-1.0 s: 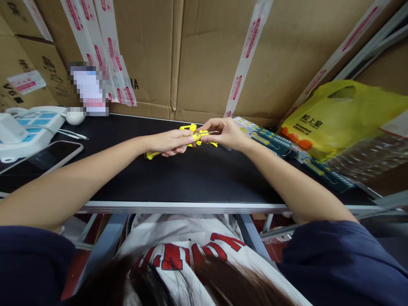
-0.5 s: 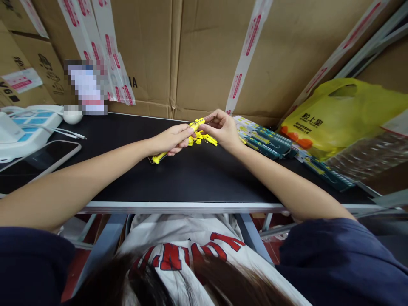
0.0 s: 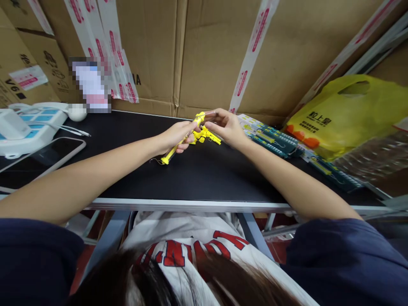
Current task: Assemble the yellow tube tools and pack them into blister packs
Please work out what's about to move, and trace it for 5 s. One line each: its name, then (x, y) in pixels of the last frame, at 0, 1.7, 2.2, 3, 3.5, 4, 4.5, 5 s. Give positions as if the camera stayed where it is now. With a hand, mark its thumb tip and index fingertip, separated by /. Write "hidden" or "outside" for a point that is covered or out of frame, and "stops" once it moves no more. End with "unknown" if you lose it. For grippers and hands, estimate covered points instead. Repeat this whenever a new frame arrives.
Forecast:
yellow and clear tube spring scale: (184, 139) (194, 113) (202, 112) (192, 131) (194, 135) (193, 136) (194, 135) (187, 139)
right hand: (203, 126)/(205, 118) (189, 138)/(192, 145) (194, 141)/(197, 146) (203, 143)/(209, 143) (202, 145)/(209, 145) (204, 143)/(210, 149) (203, 144)/(205, 141) (188, 155)/(200, 152)

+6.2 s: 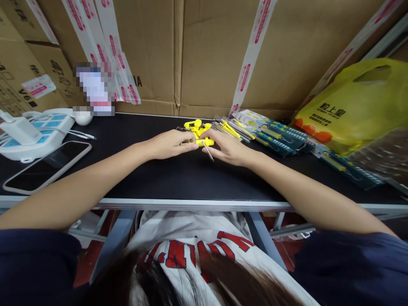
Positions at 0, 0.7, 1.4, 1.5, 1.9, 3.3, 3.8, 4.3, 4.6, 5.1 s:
yellow and clear tube spring scale: (185, 144) (183, 147) (185, 148) (185, 148) (183, 147) (215, 128) (227, 121) (235, 116) (234, 117) (219, 120)
left hand: (197, 148)/(190, 151) (197, 155)/(190, 148) (197, 157)/(189, 152) (196, 157)/(189, 151) (196, 155)/(188, 150) (211, 152)/(206, 140) (215, 162)/(217, 141) (216, 161)/(218, 134) (216, 163)/(216, 137) (204, 143)/(203, 124)
right hand: (202, 151)/(199, 142) (200, 158)/(206, 149) (200, 158)/(205, 150) (200, 158)/(205, 149) (200, 157)/(205, 151) (230, 100)/(211, 111) (244, 90)/(226, 106) (253, 84)/(230, 100) (254, 84)/(232, 100) (236, 98)/(216, 106)

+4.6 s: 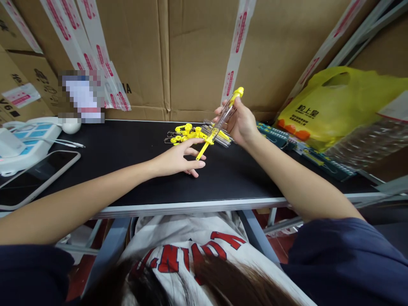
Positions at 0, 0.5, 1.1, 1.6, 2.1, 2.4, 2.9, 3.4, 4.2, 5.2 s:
yellow and clear tube spring scale: (221, 121) (207, 125) (192, 132) (180, 132) (178, 130) (173, 123) (173, 127) (175, 129) (175, 128) (181, 145)
long white and teal package box: (261, 129) (261, 129) (261, 129) (260, 129) (260, 129) (233, 125) (222, 143) (223, 141) (219, 144) (237, 140)
left hand: (207, 165)/(206, 140) (194, 147)/(192, 128) (188, 143)/(192, 135) (185, 136)/(187, 128) (182, 132)/(184, 127) (183, 131)/(177, 128) (179, 138)/(171, 136) (182, 139)/(181, 138) (190, 140)/(184, 127) (192, 151)/(188, 152)
right hand: (236, 91)/(218, 105) (220, 104)/(204, 111) (202, 138)/(194, 121) (238, 129)/(249, 117) (235, 130)/(250, 118) (222, 131)/(222, 122) (204, 151)/(202, 140) (202, 147)/(204, 140) (201, 144)/(198, 137) (199, 147)/(199, 133)

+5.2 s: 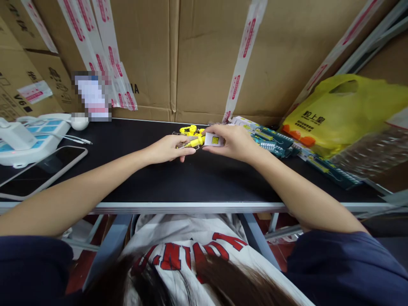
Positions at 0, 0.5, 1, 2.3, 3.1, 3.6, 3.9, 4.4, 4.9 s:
yellow and clear tube spring scale: (185, 145) (188, 152) (198, 143) (199, 150) hidden hidden hidden hidden hidden
long white and teal package box: (241, 143) (239, 147) (245, 144) (233, 155) (232, 151) (231, 150) (233, 155) (235, 157) (234, 159)
left hand: (196, 152)/(192, 152) (194, 163)/(190, 152) (186, 147)/(188, 139) (198, 151)/(193, 152) (196, 141)/(189, 143) (193, 140)/(190, 150) (193, 143)/(190, 153) (195, 144)/(191, 152) (197, 154)/(194, 162)
right hand: (203, 148)/(204, 134) (198, 162)/(194, 150) (205, 150)/(198, 140) (197, 161)/(193, 144) (200, 156)/(198, 138) (200, 153)/(200, 137) (198, 156)/(198, 142) (199, 160)/(197, 140) (201, 163)/(189, 144)

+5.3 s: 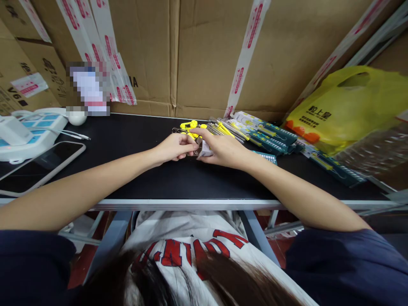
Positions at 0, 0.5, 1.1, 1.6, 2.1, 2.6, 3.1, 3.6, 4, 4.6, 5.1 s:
long white and teal package box: (236, 154) (234, 156) (233, 154) (234, 152) (224, 146) (222, 141) (221, 142) (224, 145) (223, 151) (218, 153) (216, 152)
left hand: (200, 148)/(195, 149) (198, 150)/(195, 154) (197, 158)/(196, 145) (197, 150)/(194, 149) (183, 142)/(187, 140) (188, 130)/(182, 130) (191, 132)/(182, 139) (190, 139)/(184, 145) (191, 154)/(196, 140) (186, 154)/(190, 146) (185, 155)/(186, 149)
right hand: (200, 156)/(191, 132) (199, 160)/(185, 134) (200, 158)/(190, 125) (196, 155)/(188, 127) (197, 152)/(197, 134) (199, 145)/(202, 133) (200, 146)/(201, 134) (199, 150)/(199, 138) (196, 155)/(195, 141) (235, 163)/(236, 151) (234, 163)/(233, 151)

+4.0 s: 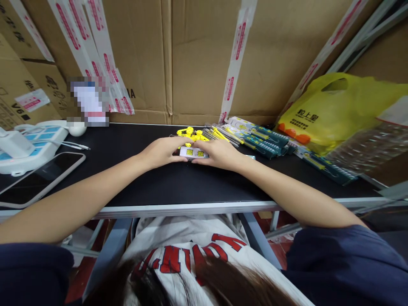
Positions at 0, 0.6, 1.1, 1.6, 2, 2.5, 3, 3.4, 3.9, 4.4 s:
long white and teal package box: (217, 156) (213, 158) (211, 157) (203, 137) (186, 120) (174, 118) (177, 122) stops
long white and teal package box: (258, 132) (258, 132) (258, 132) (258, 132) (258, 132) (258, 132) (258, 132) (259, 130) (253, 124) (269, 126)
left hand: (187, 160)/(192, 146) (183, 160)/(187, 152) (182, 161)/(183, 155) (175, 141)/(175, 133) (161, 126)/(160, 118) (156, 123)/(156, 117) (156, 121)/(156, 120) (173, 126)/(179, 114) (174, 141)/(178, 139) (177, 148)/(178, 148)
right hand: (193, 161)/(192, 147) (231, 167)/(232, 155) (229, 167)/(229, 155) (226, 136)/(228, 132) (214, 123)/(218, 116) (196, 123)/(192, 118) (200, 122)/(195, 120) (231, 124)/(238, 119) (232, 125)/(240, 115) (242, 124)/(249, 113)

